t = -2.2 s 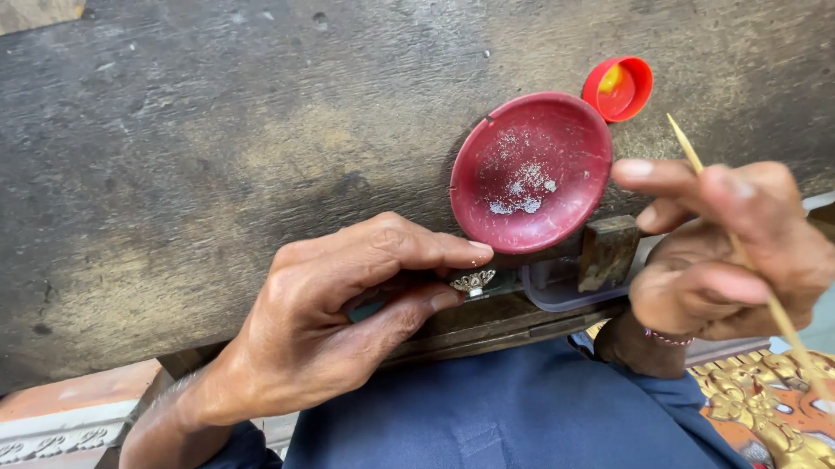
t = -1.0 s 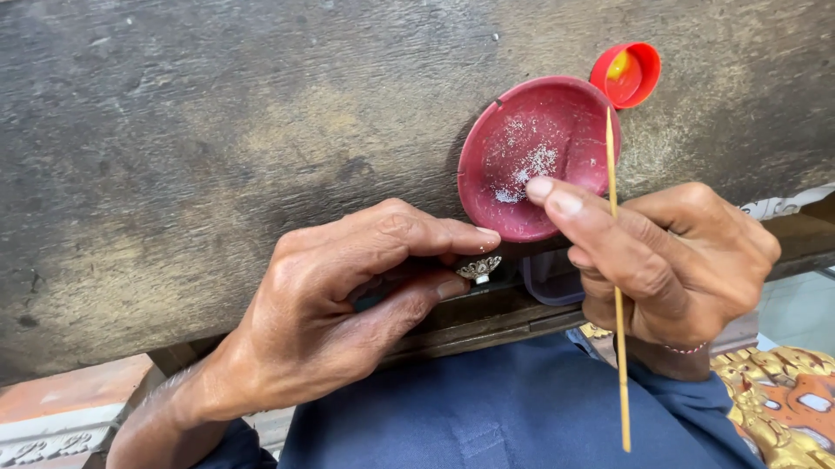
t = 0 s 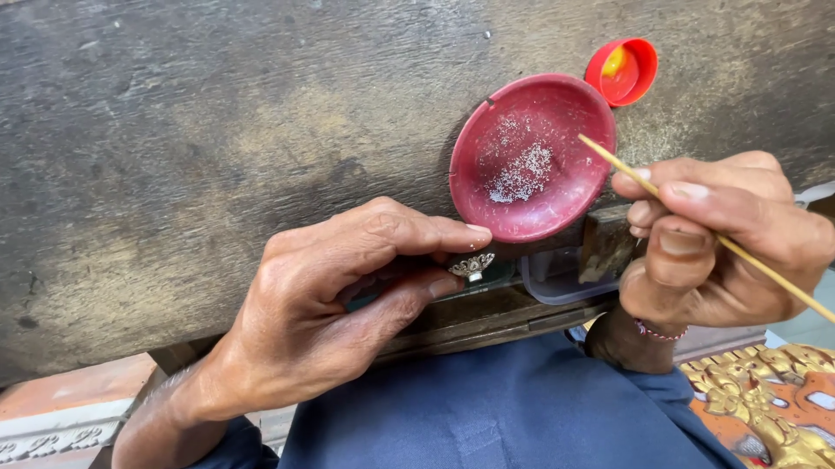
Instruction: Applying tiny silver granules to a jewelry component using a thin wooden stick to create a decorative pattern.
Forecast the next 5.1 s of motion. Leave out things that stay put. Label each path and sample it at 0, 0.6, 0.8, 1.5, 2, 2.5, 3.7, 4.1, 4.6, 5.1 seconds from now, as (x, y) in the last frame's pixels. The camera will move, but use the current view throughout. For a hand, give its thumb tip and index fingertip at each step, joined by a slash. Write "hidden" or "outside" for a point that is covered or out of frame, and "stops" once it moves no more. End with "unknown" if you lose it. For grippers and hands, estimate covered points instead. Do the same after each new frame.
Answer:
thin wooden stick: (720, 238) (611, 280) (590, 296) (760, 170) (797, 154) (792, 151) (662, 333) (652, 339) stops
silver filigree jewelry piece on dark base: (471, 264) (469, 265) (470, 266) (473, 261) (478, 263) (477, 262) (465, 250) stops
left hand: (450, 274)/(475, 240) (447, 276)/(472, 237) (446, 276)/(475, 238) (450, 275)/(475, 238) (462, 285)/(478, 240) (464, 284)/(481, 238) (447, 270)/(471, 225) stops
right hand: (685, 216)/(675, 197) (598, 184)/(560, 186) (568, 219)/(535, 209) (775, 183)/(761, 144) (744, 118)/(721, 97) (731, 115)/(709, 93) (625, 309)/(620, 287) (593, 305)/(595, 281) (587, 300)/(584, 276) (586, 304)/(586, 278)

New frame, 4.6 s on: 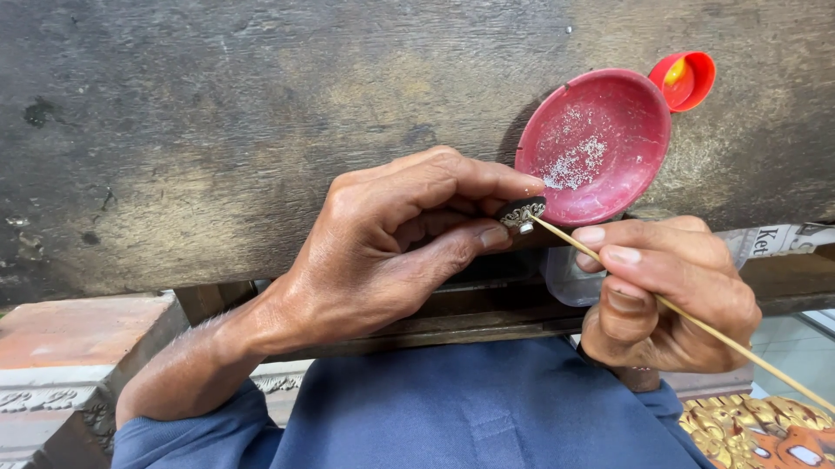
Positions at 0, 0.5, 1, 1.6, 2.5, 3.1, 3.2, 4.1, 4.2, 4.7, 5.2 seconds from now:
thin wooden stick: (686, 315) (687, 316) (741, 259) (619, 261) (725, 270) (730, 274) (731, 276) (713, 263) (716, 276) (698, 280) (727, 278)
right hand: (629, 278)/(625, 257) (628, 281)/(628, 260) (714, 240)/(710, 208) (616, 198)/(575, 192) (706, 225)/(694, 197) (701, 246)/(702, 205) (696, 247)/(708, 223) (682, 239)/(666, 208) (680, 226)/(667, 197) (664, 232)/(656, 189) (694, 246)/(692, 228)

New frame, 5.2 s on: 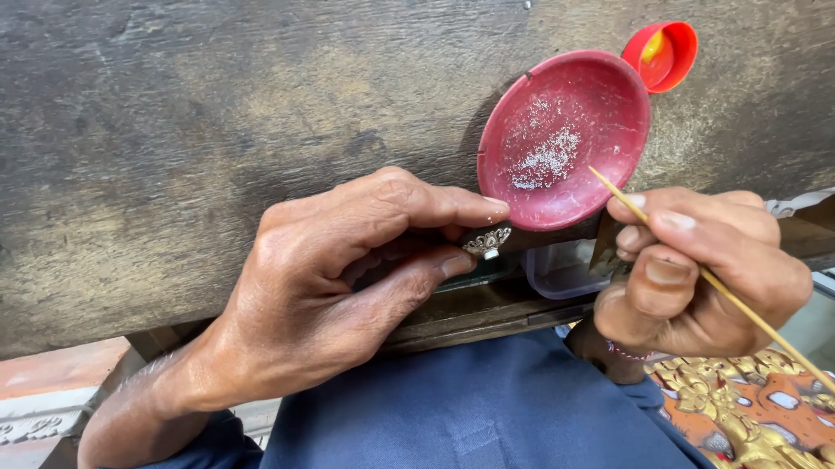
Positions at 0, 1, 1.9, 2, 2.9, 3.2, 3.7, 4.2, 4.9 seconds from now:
thin wooden stick: (715, 281) (690, 281) (683, 277) (683, 276) (681, 276) (682, 276) (683, 276) (686, 267) (687, 260)
right hand: (678, 249)/(675, 225) (637, 238)/(635, 220) (626, 233)/(628, 217) (626, 231)/(629, 216) (627, 230)/(628, 219) (625, 231)/(623, 218) (626, 232)/(624, 219) (642, 233)/(627, 216) (640, 230)/(640, 216)

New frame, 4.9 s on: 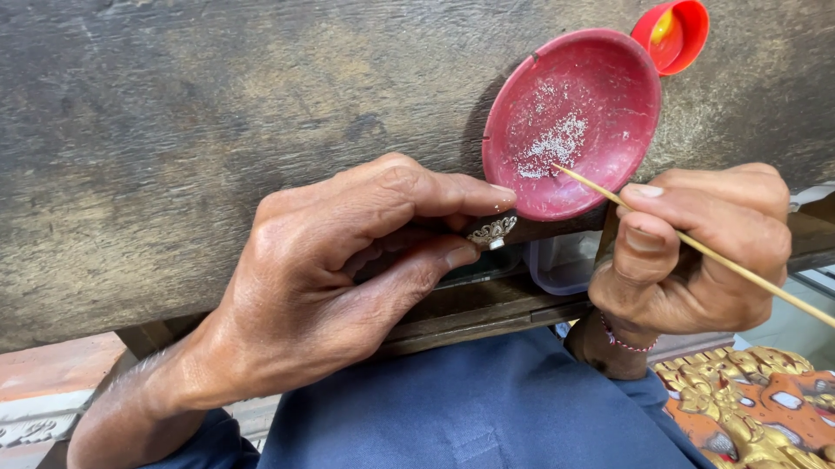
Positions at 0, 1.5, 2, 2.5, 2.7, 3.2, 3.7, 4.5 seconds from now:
thin wooden stick: (698, 246) (696, 239) (705, 249) (697, 270) (690, 269) (681, 262) stops
left hand: (468, 241)/(502, 199) (471, 238)/(501, 196) (471, 243)/(503, 204) (471, 267)/(498, 214) stops
right hand: (650, 215)/(648, 203) (645, 209)/(640, 194) (658, 224)/(646, 210) (670, 266)/(659, 235) (649, 264)/(641, 234) (642, 257)/(629, 233) stops

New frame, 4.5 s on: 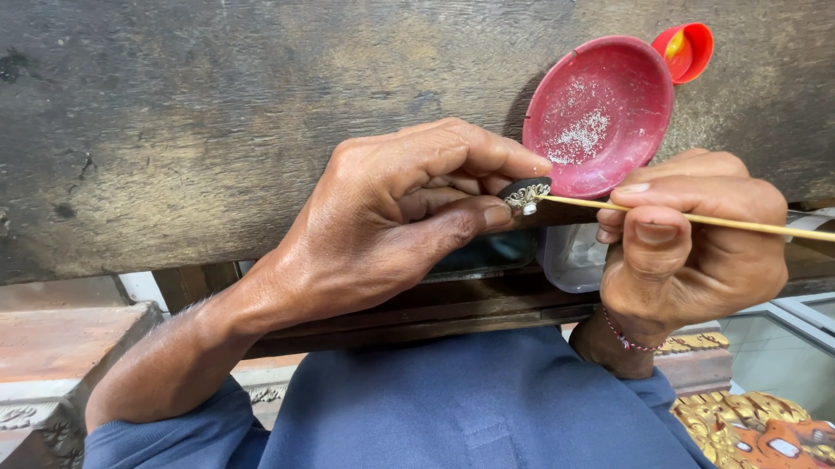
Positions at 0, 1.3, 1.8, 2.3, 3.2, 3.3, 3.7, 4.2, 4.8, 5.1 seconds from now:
thin wooden stick: (691, 218) (724, 208) (716, 207) (709, 214) (700, 218) (698, 217) (697, 218) (697, 218) (727, 218) (717, 234)
left hand: (508, 213)/(539, 173) (504, 198)/(540, 161) (504, 195)/(540, 155) (505, 192)/(539, 154) (507, 191)/(542, 153) (508, 191)/(543, 153) (507, 191)/(542, 153) (507, 191)/(542, 153) (506, 208)/(544, 166) (513, 217)/(540, 174)
right hand: (659, 204)/(648, 202) (686, 175)/(678, 173) (681, 176)/(678, 178) (671, 185)/(662, 181) (656, 191)/(651, 181) (656, 187)/(651, 184) (653, 187)/(653, 186) (651, 186)/(652, 185) (692, 196)/(680, 190) (703, 218)/(690, 212)

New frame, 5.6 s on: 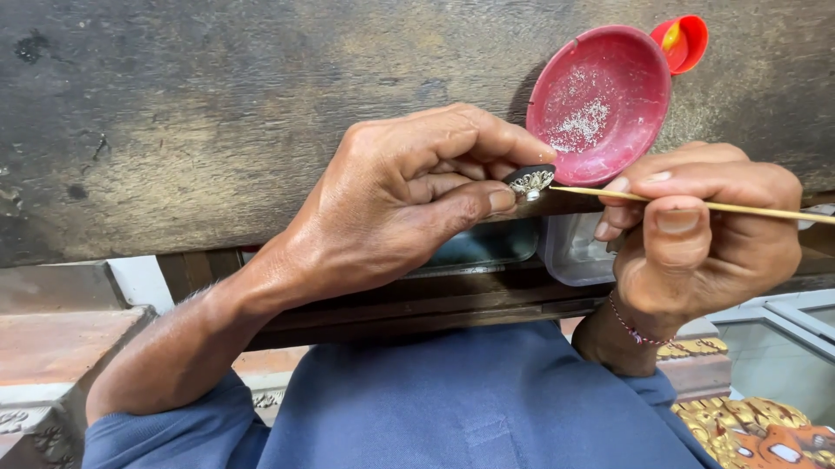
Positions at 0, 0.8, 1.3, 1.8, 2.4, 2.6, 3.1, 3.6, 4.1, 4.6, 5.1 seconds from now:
thin wooden stick: (697, 205) (693, 200) (690, 200) (692, 200) (697, 201) (700, 202) (704, 206) (704, 207) (712, 209) (724, 219) (766, 248)
silver filigree jewelry piece on dark base: (530, 180) (530, 181) (531, 181) (530, 180) (531, 180) (531, 182) (535, 187) (535, 189) (536, 188) (538, 198) (538, 210)
left hand: (511, 197)/(544, 163) (514, 196)/(548, 160) (516, 195)/(547, 158) (516, 196)/(544, 159) (514, 198)/(544, 161) (514, 202)/(544, 161) (522, 209)/(549, 163) (522, 212)/(550, 163) (521, 209)/(550, 161) (524, 222)/(552, 171) (519, 232)/(549, 189)
right hand: (676, 188)/(667, 187) (660, 182)/(650, 182) (663, 180)/(651, 184) (661, 184)/(651, 184) (676, 183)/(663, 182) (679, 187)/(669, 186) (674, 192)/(666, 188) (673, 194)/(664, 186) (671, 196)/(665, 187) (670, 200)/(661, 192) (649, 214)/(634, 200)

